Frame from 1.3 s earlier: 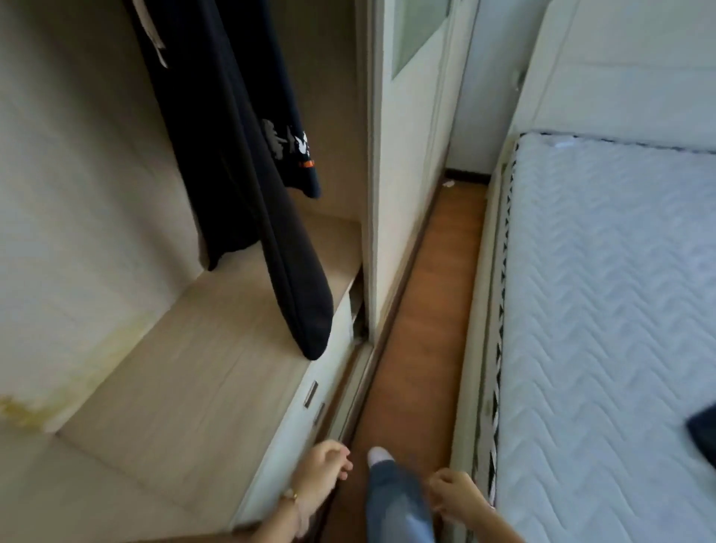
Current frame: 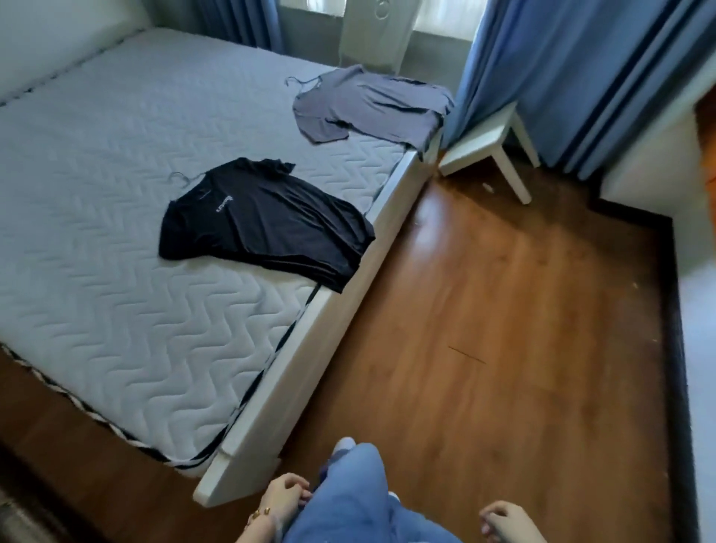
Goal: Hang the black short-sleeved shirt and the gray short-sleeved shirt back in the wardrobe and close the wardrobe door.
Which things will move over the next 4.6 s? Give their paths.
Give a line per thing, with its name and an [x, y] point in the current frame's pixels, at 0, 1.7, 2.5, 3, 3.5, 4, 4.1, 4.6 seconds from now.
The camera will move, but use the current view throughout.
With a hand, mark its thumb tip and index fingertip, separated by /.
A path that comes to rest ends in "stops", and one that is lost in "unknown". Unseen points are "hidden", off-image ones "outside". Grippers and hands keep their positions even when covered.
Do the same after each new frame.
black short-sleeved shirt on blue hanger: [268, 222] [268, 222] [254, 225] [253, 199] [293, 117] [403, 60] [412, 61] [407, 55]

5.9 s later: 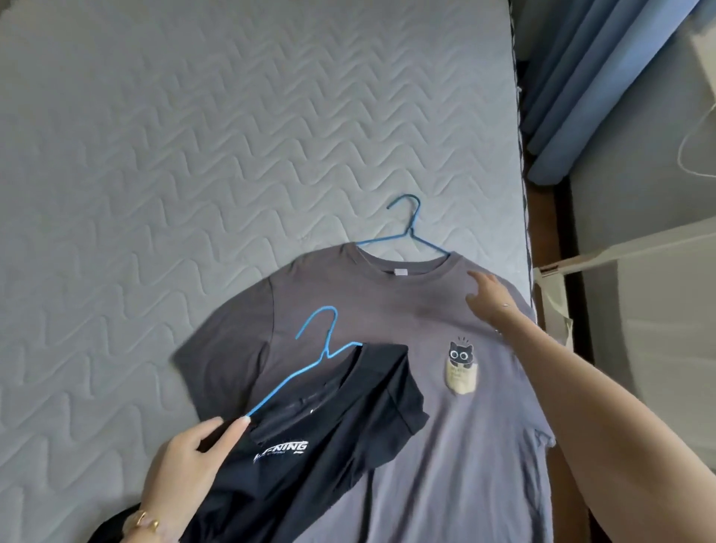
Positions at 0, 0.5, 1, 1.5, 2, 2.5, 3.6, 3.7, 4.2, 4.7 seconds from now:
black short-sleeved shirt on blue hanger: [296, 459] [299, 447] [276, 464] outside hidden hidden hidden hidden outside hidden
gray short-sleeved shirt on blue hanger: [436, 403] [434, 392] [429, 406] hidden hidden hidden hidden hidden outside hidden
left hand: [255, 416]/[247, 425] [237, 422]/[247, 430] [181, 457]/[173, 483] outside unknown
right hand: [473, 296]/[471, 270] [466, 285]/[474, 289] [428, 301]/[449, 297] [14, 480]/outside unknown

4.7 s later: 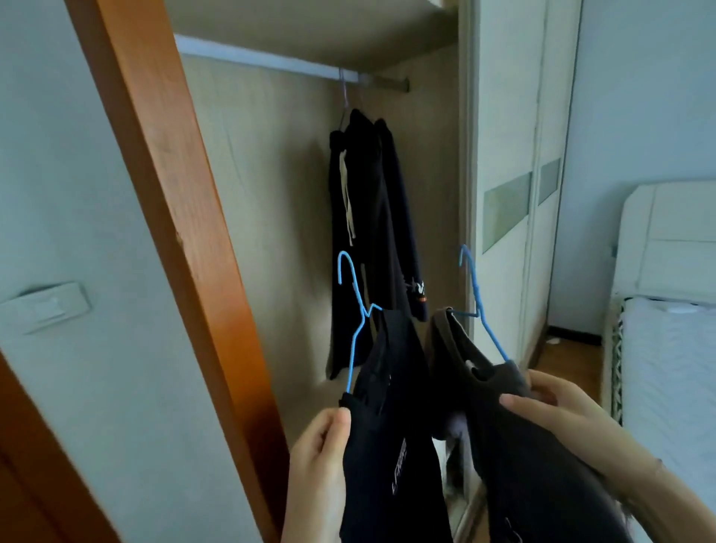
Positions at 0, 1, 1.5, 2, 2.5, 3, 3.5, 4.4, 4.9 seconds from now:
black short-sleeved shirt on blue hanger: [394, 453] [285, 220] [261, 170] [253, 140] [258, 173] [316, 128] stops
gray short-sleeved shirt on blue hanger: [537, 465] [356, 202] [321, 171] [288, 180] [283, 195] [294, 189] [312, 198] [275, 192] [282, 190]
black trousers with white drawstring: [360, 230] [360, 230] [360, 230] [360, 230] [360, 230] [360, 230] [424, 146] [378, 157] [344, 163]
left hand: [347, 401]/[362, 424] [254, 202]/[266, 205] [187, 116]/[201, 126] [168, 86]/[185, 95] [168, 116]/[181, 140] [251, 107]/[241, 89] [311, 121]/[278, 95] [275, 142]/[268, 123] [280, 141]/[267, 120]
right hand: [495, 398]/[500, 401] [349, 162]/[353, 169] [293, 95]/[310, 103] [266, 124]/[278, 128] [267, 122]/[258, 130] [305, 126]/[296, 136] [369, 130]/[364, 116] [349, 139]/[335, 123] [332, 140]/[312, 125]

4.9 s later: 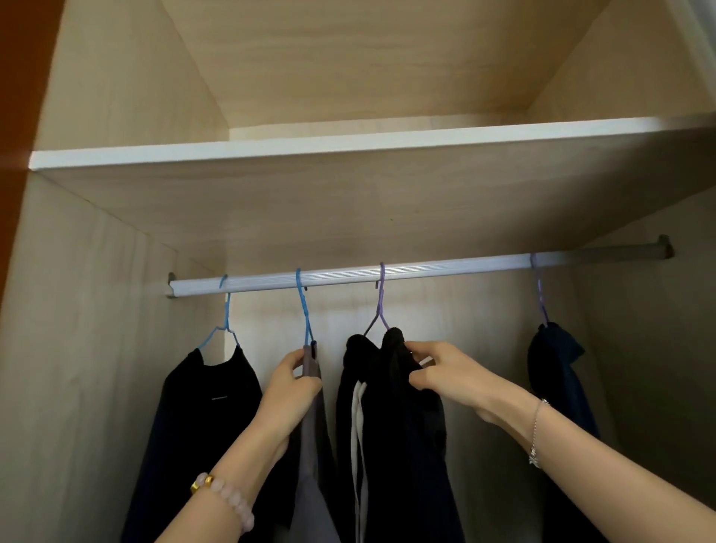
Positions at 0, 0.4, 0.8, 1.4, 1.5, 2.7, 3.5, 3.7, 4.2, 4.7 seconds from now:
gray short-sleeved shirt on blue hanger: [313, 459] [322, 463] [314, 423] [314, 423] [314, 423] [305, 448] [308, 451] [303, 452] [315, 513] outside
black trousers with white drawstring: [394, 442] [397, 447] [424, 442] [419, 437] [416, 439] [417, 449] stops
black shorts on purple hanger: [563, 409] [563, 409] [563, 409] [581, 437] [567, 437] [511, 442] [541, 450] [543, 449] [558, 478] outside
left hand: [314, 386]/[318, 352] [322, 385]/[323, 347] [372, 345]/[365, 309] [419, 355]/[390, 316] [417, 355]/[390, 317] [308, 338]/[290, 319] [298, 374]/[316, 369] [300, 373]/[312, 372] [320, 393]/[321, 357] outside
right hand: [409, 381]/[393, 351] [409, 379]/[386, 359] [497, 323]/[499, 287] [539, 369]/[528, 334] [532, 373]/[513, 340] [486, 371]/[473, 340] [528, 364]/[502, 338] [523, 363]/[498, 337] [541, 408]/[525, 376] outside

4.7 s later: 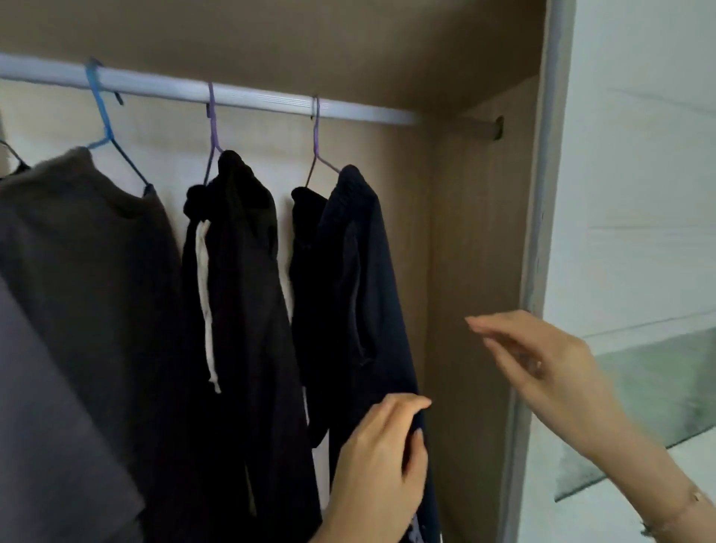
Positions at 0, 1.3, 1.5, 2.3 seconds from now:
white sliding wardrobe door: [632, 269] [495, 370] [386, 392] outside
left hand: [421, 427]/[435, 392] [398, 486]/[358, 457] [288, 518]/[212, 475] outside
right hand: [483, 341]/[457, 326] [395, 398]/[385, 331] [336, 405]/[320, 345] outside

